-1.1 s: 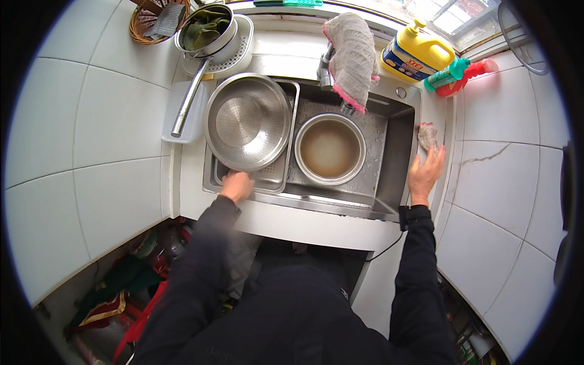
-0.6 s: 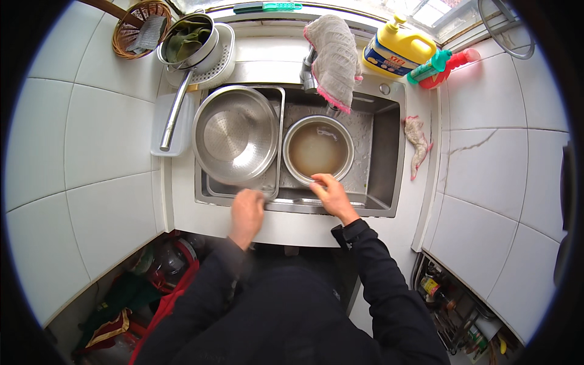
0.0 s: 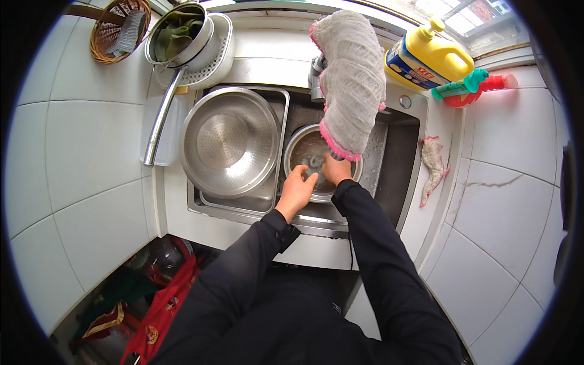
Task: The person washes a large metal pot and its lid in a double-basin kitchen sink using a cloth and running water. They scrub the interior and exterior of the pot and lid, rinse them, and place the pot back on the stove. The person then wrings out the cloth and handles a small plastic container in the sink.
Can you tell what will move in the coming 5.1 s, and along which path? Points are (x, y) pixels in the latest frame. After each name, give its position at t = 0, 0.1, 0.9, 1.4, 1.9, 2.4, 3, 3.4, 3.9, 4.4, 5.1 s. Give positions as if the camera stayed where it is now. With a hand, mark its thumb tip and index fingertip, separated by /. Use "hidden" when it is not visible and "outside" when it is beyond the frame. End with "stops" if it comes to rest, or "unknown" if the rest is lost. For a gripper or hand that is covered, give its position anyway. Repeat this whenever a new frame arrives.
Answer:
small gray dishcloth: (316, 162) (317, 164) (312, 155) (313, 152) (326, 154) (319, 162) (325, 165) (333, 176) (314, 174) (319, 162) (338, 165)
left hand: (314, 174)/(304, 168) (313, 169)/(305, 166) (295, 149)/(306, 158) (301, 143)/(323, 143) (298, 149)/(299, 161) (315, 159)/(321, 157) (309, 161)/(303, 157) (323, 168)/(322, 170) (305, 157)/(308, 164) (329, 161)/(334, 159) (305, 187)/(301, 181)
right hand: (326, 162)/(328, 160) (323, 163)/(324, 161) (313, 163)/(314, 156) (310, 156)/(307, 147) (319, 154)/(321, 157) (322, 147)/(321, 145) (339, 165)/(334, 162) (350, 159)/(345, 156) (318, 165)/(316, 166) (330, 156)/(323, 156) (339, 152)/(333, 163)

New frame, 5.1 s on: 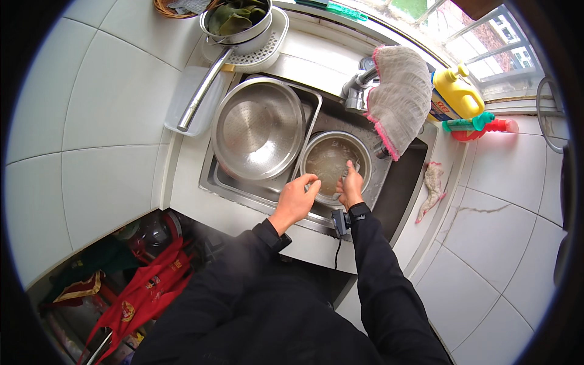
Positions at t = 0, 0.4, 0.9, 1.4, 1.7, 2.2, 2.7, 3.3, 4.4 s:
small gray dishcloth: (347, 173) (333, 144) (309, 173) (330, 170) (326, 166) (337, 156) (318, 147) (320, 138) (312, 125)
large stainless steel bowl: (258, 129) (258, 129) (258, 129) (258, 129) (258, 129) (258, 129) (258, 129) (252, 147) (250, 144)
left hand: (320, 185)/(315, 180) (314, 198)/(303, 180) (309, 178)/(300, 161) (330, 181)/(330, 158) (318, 164)/(313, 147) (336, 163)/(334, 158) (285, 148)/(275, 145) (226, 178)/(219, 178) (294, 124)/(292, 121)
right hand: (350, 161)/(342, 171) (343, 131)/(337, 132) (315, 174)/(309, 164) (331, 163)/(330, 161) (336, 171)/(331, 162) (346, 170)/(342, 149) (334, 153)/(327, 140) (331, 142)/(318, 128) (326, 145)/(326, 138)

